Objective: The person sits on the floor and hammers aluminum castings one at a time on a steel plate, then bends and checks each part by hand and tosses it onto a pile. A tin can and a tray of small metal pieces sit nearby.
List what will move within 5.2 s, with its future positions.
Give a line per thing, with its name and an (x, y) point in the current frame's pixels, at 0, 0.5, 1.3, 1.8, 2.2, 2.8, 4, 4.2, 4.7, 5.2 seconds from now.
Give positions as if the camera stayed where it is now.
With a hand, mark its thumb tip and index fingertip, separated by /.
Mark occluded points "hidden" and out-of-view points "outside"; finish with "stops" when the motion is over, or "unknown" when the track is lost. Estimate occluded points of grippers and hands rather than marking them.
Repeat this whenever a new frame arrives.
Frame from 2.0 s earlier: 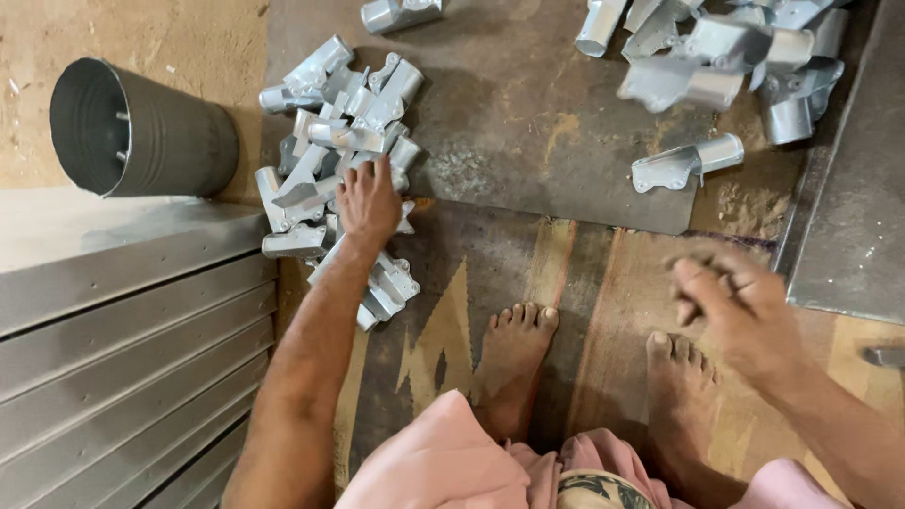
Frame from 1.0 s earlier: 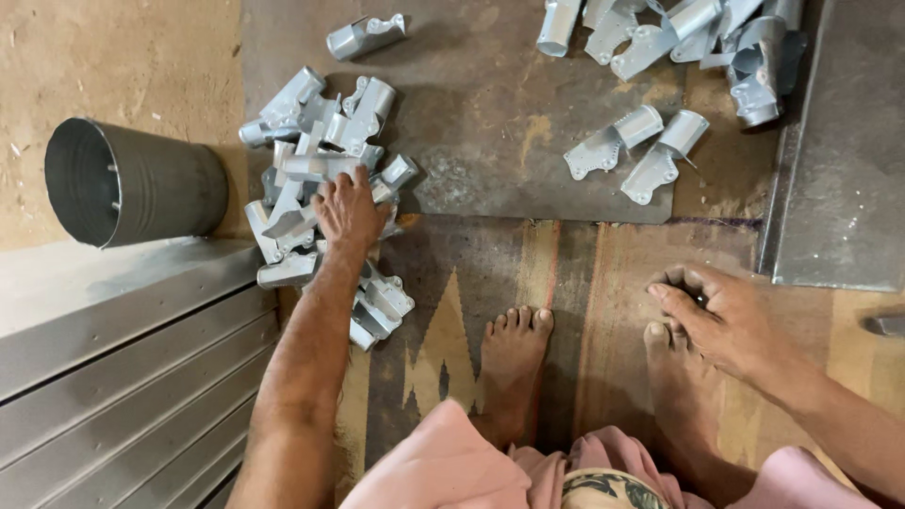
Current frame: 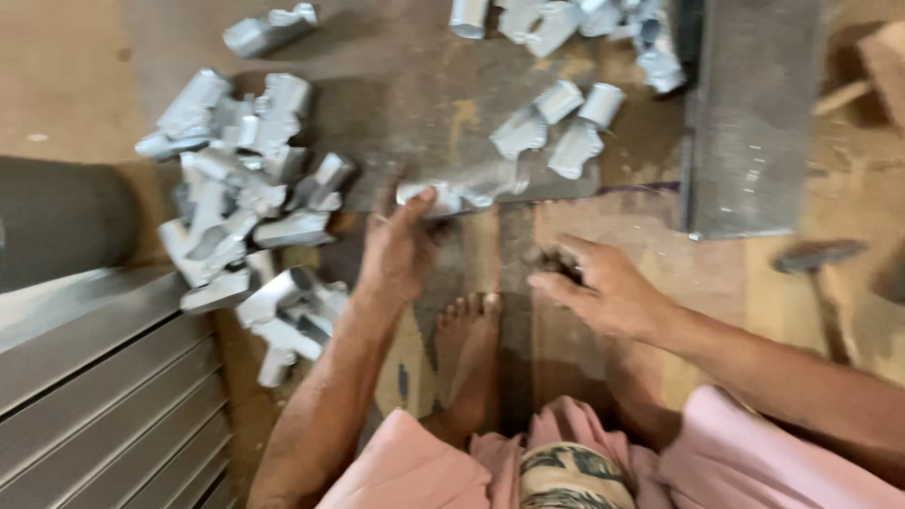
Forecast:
aluminum tube bracket: (460, 189) (539, 245) (585, 274) (562, 46) outside outside hidden hidden hidden hidden
aluminum tube bracket: (324, 181) (324, 181) (324, 181) (324, 181) (331, 130) (545, 233) (592, 13) stops
aluminum tube bracket: (294, 229) (294, 229) (294, 229) (294, 229) (294, 229) (294, 229) (294, 229) (296, 221) (420, 207) (530, 240)
left hand: (425, 198)/(407, 166) (559, 294)/(560, 255) (564, 301)/(580, 221) (411, 153)/(404, 131) (356, 144)/(325, 102) (569, 294)/(566, 256) (348, 213)/(342, 175) (305, 229)/(305, 194) (410, 225)/(425, 180) (549, 290)/(551, 248)
right hand: (538, 278)/(539, 265) (549, 273)/(563, 256) (596, 296)/(592, 257) (653, 180)/(618, 177) (592, 242)/(585, 246) (564, 256)/(578, 248) (647, 180)/(625, 153) (610, 219)/(597, 227) (548, 255)/(549, 228) (549, 264)/(561, 248)

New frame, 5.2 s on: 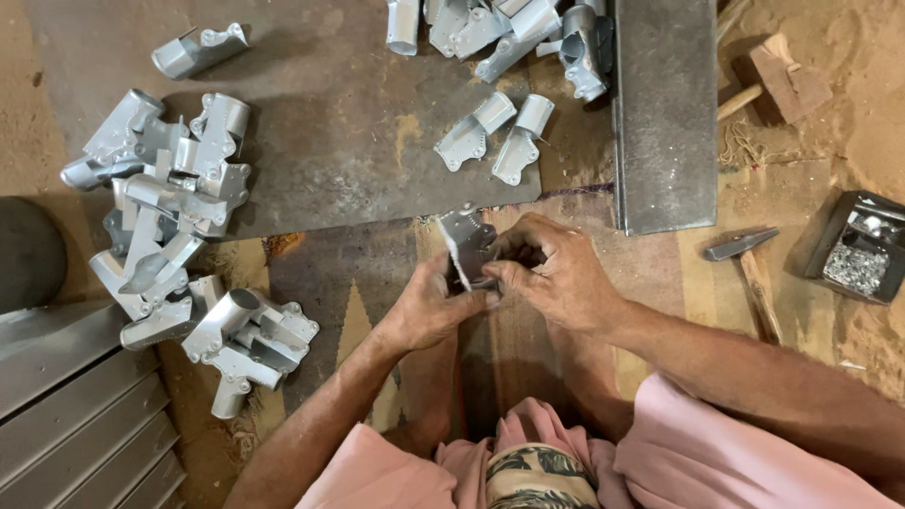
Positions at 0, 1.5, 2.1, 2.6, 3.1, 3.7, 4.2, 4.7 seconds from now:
aluminum tube bracket: hidden (282, 240) (478, 253) (517, 265) (552, 268) (458, 87) (445, 49) (445, 49)
aluminum tube bracket: hidden hidden hidden hidden hidden hidden (320, 203) (483, 252)
left hand: (496, 295)/(495, 254) (251, 222)/(241, 205) (433, 248)/(476, 227) (495, 293)/(495, 229) (510, 301)/(521, 219) (273, 274)/(235, 276) (292, 255)/(281, 213) (512, 308)/(495, 249)
right hand: (492, 269)/(502, 254) (519, 240)/(518, 226) (478, 250)/(474, 231) (532, 267)/(522, 260) (551, 277)/(545, 272) (542, 229)/(531, 226) (515, 262)/(514, 263) (496, 275)/(513, 262)

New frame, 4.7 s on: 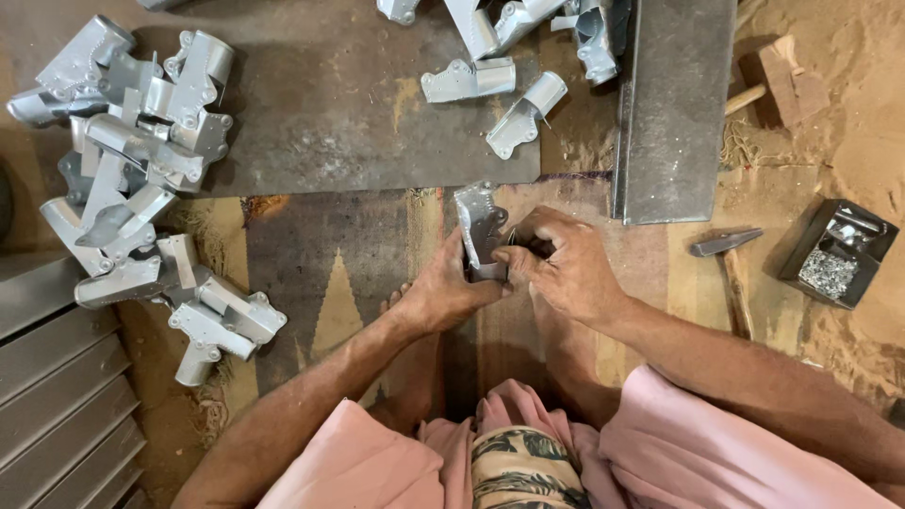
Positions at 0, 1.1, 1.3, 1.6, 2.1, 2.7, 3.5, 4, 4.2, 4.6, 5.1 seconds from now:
aluminum tube bracket: (481, 230) (494, 42) outside hidden hidden hidden hidden hidden hidden hidden hidden
aluminum tube bracket: (243, 307) (243, 307) (243, 307) (254, 283) (473, 234) (523, 264) outside hidden hidden hidden hidden
aluminum tube bracket: (212, 329) (212, 329) (212, 329) (212, 329) (212, 329) (212, 329) (212, 329) (215, 287) (307, 252) (307, 210) (343, 214)
left hand: (506, 290)/(492, 229) (252, 246)/(235, 233) (235, 286)/(198, 280) (254, 253)/(196, 231) (489, 288)/(500, 247) (495, 283)/(501, 218) (319, 253)/(285, 208) (230, 284)/(192, 265) (273, 249)/(275, 224) (327, 243)/(278, 197) (370, 247)/(364, 213)
right hand: (496, 255)/(513, 243) (557, 191)/(539, 186) (519, 238)/(510, 234) (519, 236)/(514, 242) (489, 253)/(499, 243) (516, 270)/(512, 237) (561, 179)/(538, 178) (518, 239)/(514, 245) (522, 236)/(519, 244) (525, 241)/(521, 251) (499, 249)/(501, 240)

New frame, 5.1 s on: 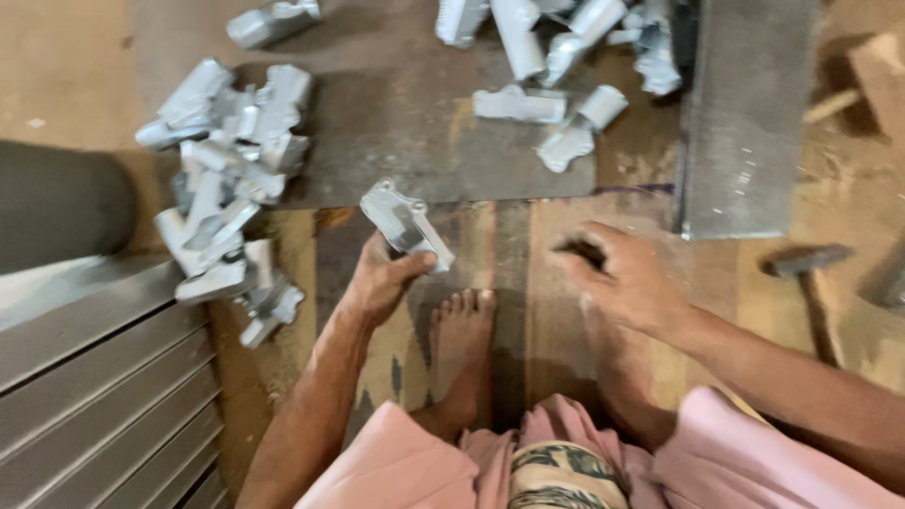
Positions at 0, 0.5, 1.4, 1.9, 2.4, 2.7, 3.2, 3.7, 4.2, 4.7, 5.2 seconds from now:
aluminum tube bracket: (404, 226) (518, 248) (563, 265) outside (594, 68) stops
aluminum tube bracket: (270, 314) (270, 314) (270, 314) (270, 314) (277, 304) (314, 291) (532, 241) (553, 225) (581, 265) (562, 250) (604, 2)
left hand: (428, 258)/(423, 225) (548, 301)/(541, 256) (565, 298)/(559, 232) (394, 253)/(372, 221) (293, 328)/(254, 309) (338, 307)/(314, 289) (542, 293)/(546, 250) (578, 297)/(557, 229) (549, 290)/(552, 231) (565, 289)/(562, 232) (351, 231)/(331, 203)
right hand: (555, 262)/(557, 253) (542, 268)/(548, 246) (573, 268)/(562, 281) (608, 195)/(598, 216) (598, 237)/(589, 239) (590, 248)/(587, 250) (549, 276)/(552, 244) (547, 266)/(564, 245) (580, 293)/(580, 250) (580, 260)/(579, 274) (619, 207)/(612, 212)

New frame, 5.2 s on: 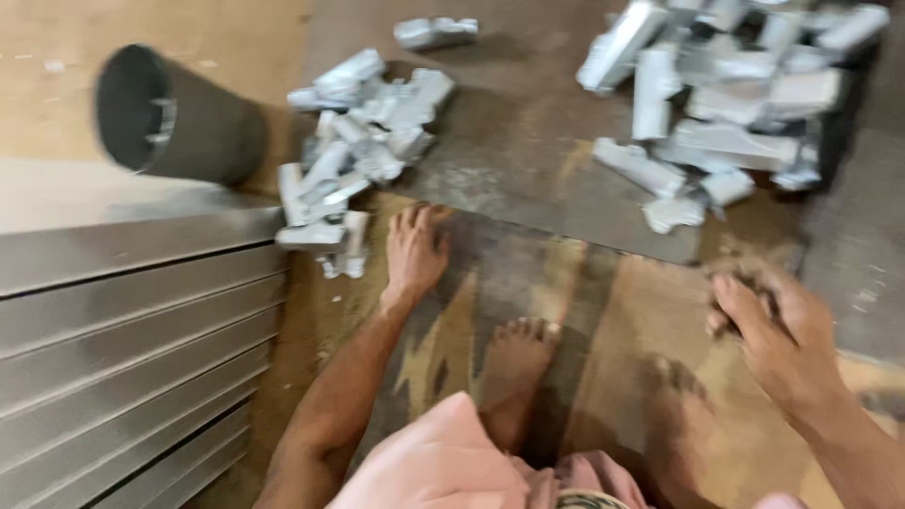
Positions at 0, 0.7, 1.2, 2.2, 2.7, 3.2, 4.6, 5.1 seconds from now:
aluminum tube bracket: hidden (347, 195) (615, 289) (634, 303) (779, 92) hidden hidden hidden
aluminum tube bracket: hidden (292, 247) (292, 247) (292, 247) (292, 247) (295, 236) (568, 334) (609, 305)
left hand: (446, 233)/(439, 203) (372, 210)/(343, 174) (618, 345)/(639, 314) (641, 338)/(658, 279) (366, 223)/(326, 199) (322, 230)/(274, 217) (590, 296)/(624, 329) (611, 344)/(610, 311)
right hand: (726, 288)/(714, 291) (694, 308)/(688, 309) (625, 323)/(646, 304) (666, 313)/(659, 337) (706, 297)/(698, 296) (702, 301)/(696, 310) (604, 356)/(615, 327) (644, 327)/(650, 306)

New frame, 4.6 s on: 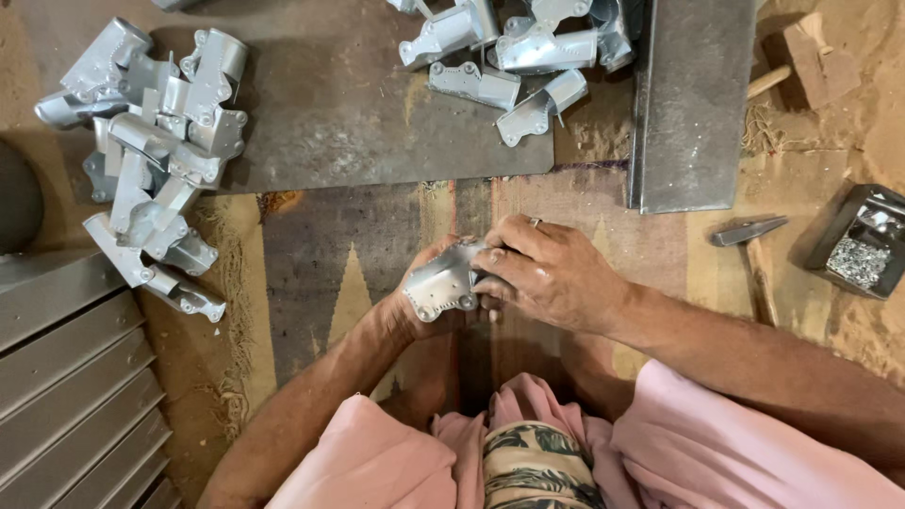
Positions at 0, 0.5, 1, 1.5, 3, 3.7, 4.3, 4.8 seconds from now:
aluminum tube bracket: (444, 281) (477, 237) (524, 249) outside hidden hidden hidden hidden
aluminum tube bracket: (187, 296) (187, 296) (187, 296) (187, 296) (465, 235) (463, 206) (538, 245) (486, 214)
left hand: (458, 234)/(499, 255) (494, 273)/(485, 241) (508, 276)/(506, 219) (361, 184)/(331, 135) (427, 245)/(465, 211) (500, 258)/(496, 224) (480, 252)/(515, 198) (500, 255)/(494, 171)
right hand: (480, 292)/(478, 262) (511, 249)/(514, 225) (529, 248)/(520, 249) (593, 130)/(573, 132) (483, 261)/(482, 219) (488, 245)/(499, 209) (539, 232)/(511, 237) (532, 213)/(528, 228)

